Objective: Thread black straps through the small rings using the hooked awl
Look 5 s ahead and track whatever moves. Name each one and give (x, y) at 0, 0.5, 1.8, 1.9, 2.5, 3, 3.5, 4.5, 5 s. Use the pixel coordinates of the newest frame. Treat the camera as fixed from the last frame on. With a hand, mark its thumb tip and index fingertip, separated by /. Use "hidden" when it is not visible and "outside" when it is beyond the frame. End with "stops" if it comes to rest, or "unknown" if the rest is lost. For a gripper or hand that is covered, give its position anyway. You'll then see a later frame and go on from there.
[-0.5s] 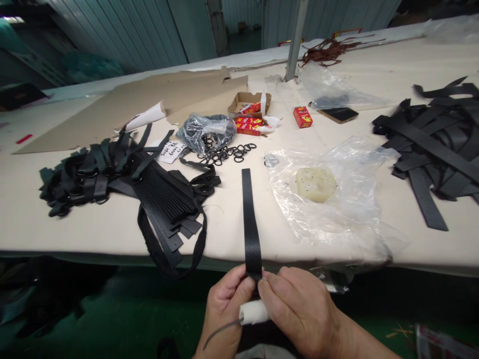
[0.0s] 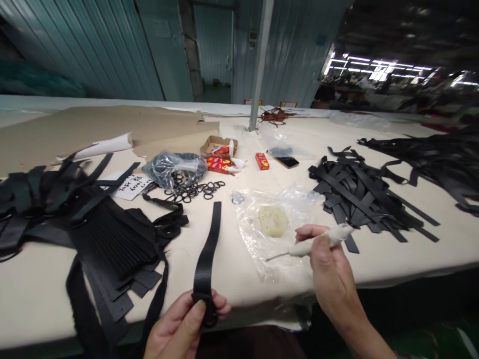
hooked awl with white wrapped handle: (318, 242) (307, 223) (314, 285) (309, 283) (277, 271) (269, 275) (245, 289) (242, 302) (193, 270)
black strap with ring: (212, 261) (206, 250) (230, 266) (230, 263) (227, 260) (228, 258) (232, 263) (231, 263) (157, 180)
right hand: (316, 236)/(300, 234) (295, 219)/(294, 221) (307, 275)/(288, 283) (301, 273)/(284, 281) (260, 262)/(262, 275) (253, 274)/(255, 296) (232, 296)/(240, 312) (229, 309)/(240, 329) unknown

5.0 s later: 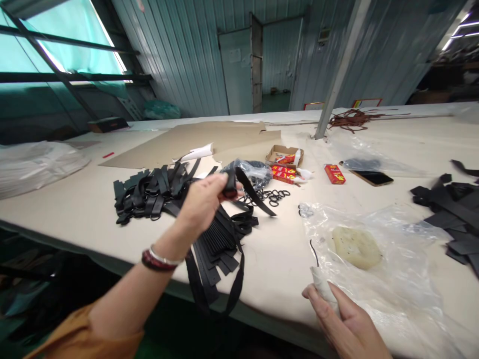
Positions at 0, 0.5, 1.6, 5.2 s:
hooked awl with white wrapped handle: (269, 270) (235, 235) (262, 219) (295, 300)
black strap with ring: (245, 185) (200, 188) stops

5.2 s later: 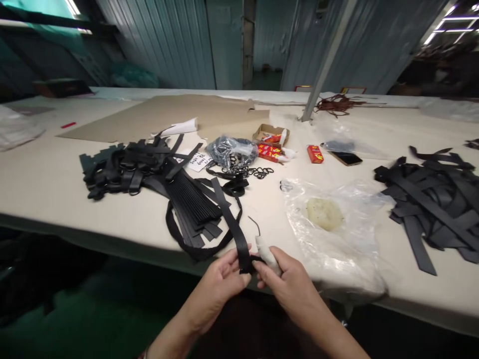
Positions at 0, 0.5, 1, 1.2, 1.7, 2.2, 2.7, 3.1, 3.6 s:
hooked awl with white wrapped handle: (267, 255) (266, 254) (264, 253) (260, 258) (257, 262) (240, 299) (248, 304) (257, 266) (253, 267)
black strap with ring: (234, 227) (224, 185) (238, 226) (232, 230) (230, 230) (229, 232) (230, 233) (230, 232) (229, 235)
left hand: (250, 280)/(254, 246) (288, 214)/(302, 221) (251, 268)/(257, 260) (252, 268)/(261, 259) (246, 271)/(254, 261) (242, 277)/(250, 269) (241, 278)/(250, 274) (244, 274)/(246, 263) (244, 273)/(246, 277)
right hand: (252, 264)/(253, 271) (264, 214)/(262, 218) (249, 256)/(251, 265) (249, 259)/(257, 275) (247, 267)/(253, 278) (253, 284)/(241, 281) (252, 285)/(242, 281) (243, 267)/(248, 282) (241, 268)/(247, 285)

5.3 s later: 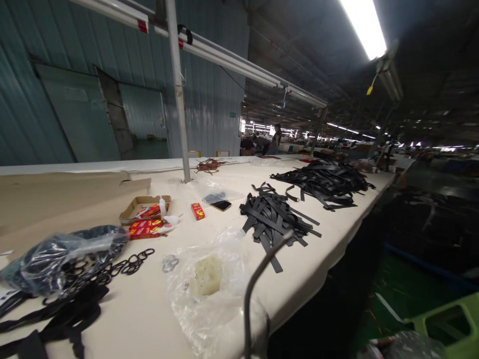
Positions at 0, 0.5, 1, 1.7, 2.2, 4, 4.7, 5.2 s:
hooked awl with white wrapped handle: hidden hidden (186, 337) (181, 323) (170, 333) (227, 257) (198, 325) (194, 340)

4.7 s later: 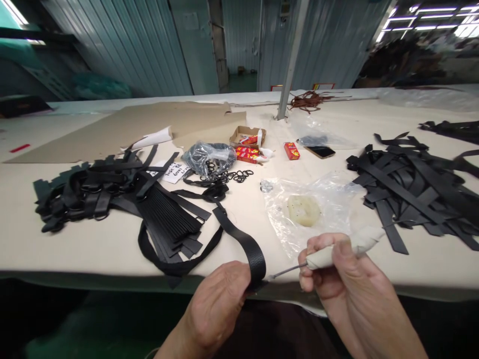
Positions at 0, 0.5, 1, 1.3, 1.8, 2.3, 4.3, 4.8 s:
hooked awl with white wrapped handle: (341, 250) (326, 257) (315, 258) (310, 263) (308, 278) (332, 264) hidden hidden
black strap with ring: (245, 241) (245, 242) (241, 243) (239, 242) (237, 241) (231, 240) hidden hidden
left hand: (238, 290)/(258, 273) (240, 293)/(258, 278) (251, 287)/(263, 289) (248, 282)/(259, 294) (242, 274)/(248, 290) (237, 276)/(244, 279) unknown
right hand: (337, 237)/(314, 248) (317, 248)/(302, 258) (303, 252)/(291, 258) (297, 258)/(285, 266) (289, 272)/(277, 277) (302, 262)/(290, 271) unknown

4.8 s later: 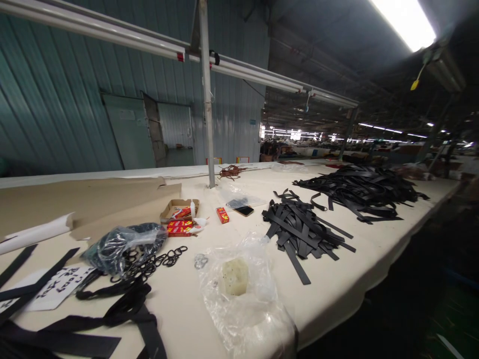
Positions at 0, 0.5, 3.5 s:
hooked awl with white wrapped handle: hidden outside (200, 348)
black strap with ring: hidden outside (4, 310)
plain black strap: (67, 343) (67, 343) (76, 340)

